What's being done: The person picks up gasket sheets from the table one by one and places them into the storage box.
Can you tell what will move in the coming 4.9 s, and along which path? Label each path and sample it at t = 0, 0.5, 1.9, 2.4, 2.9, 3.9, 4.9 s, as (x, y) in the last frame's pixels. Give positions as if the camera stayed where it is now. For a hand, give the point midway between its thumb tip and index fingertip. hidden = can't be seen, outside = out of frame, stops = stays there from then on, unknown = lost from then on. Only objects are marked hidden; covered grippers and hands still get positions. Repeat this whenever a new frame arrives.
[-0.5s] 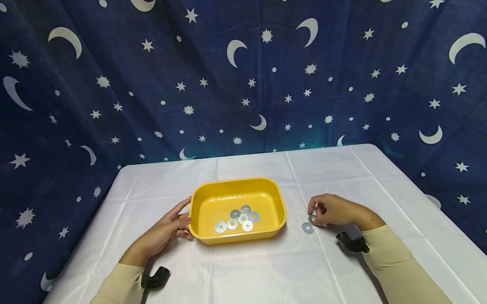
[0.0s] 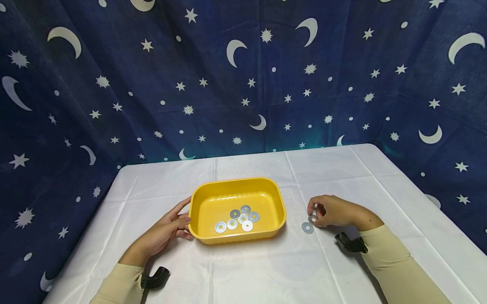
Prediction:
round metal washer gasket: (313, 219) (314, 219) (291, 205) (265, 197) (243, 202) (225, 211) (226, 218)
right hand: (315, 222) (315, 222) (292, 204) (267, 197) (243, 203) (223, 213) (225, 218)

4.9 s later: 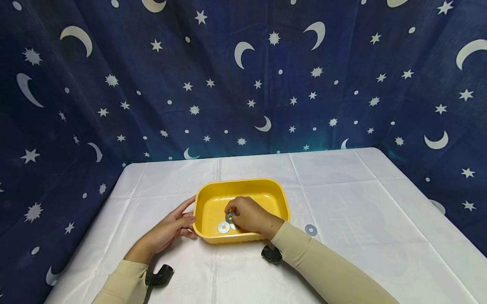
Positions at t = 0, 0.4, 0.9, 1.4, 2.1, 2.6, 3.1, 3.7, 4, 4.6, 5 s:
round metal washer gasket: (310, 230) (310, 230) (310, 230) (310, 230) (310, 230) (310, 230) (311, 229) (311, 228) (311, 228) (308, 222) (303, 209)
right hand: (229, 218) (229, 217) (230, 215) (244, 203) (293, 199) (307, 220) (313, 230) (314, 232) (314, 229) (309, 221) (306, 210)

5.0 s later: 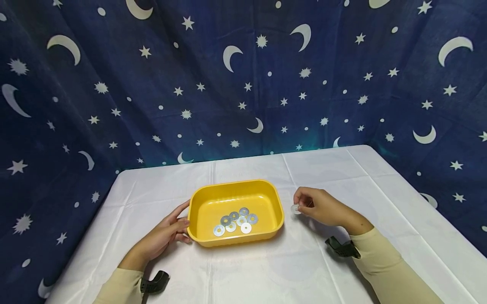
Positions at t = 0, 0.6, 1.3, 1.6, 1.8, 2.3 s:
round metal washer gasket: (296, 209) (275, 197) (251, 200) (248, 202) (248, 205) (249, 207)
right hand: (300, 209) (279, 197) (254, 200) (249, 203) stops

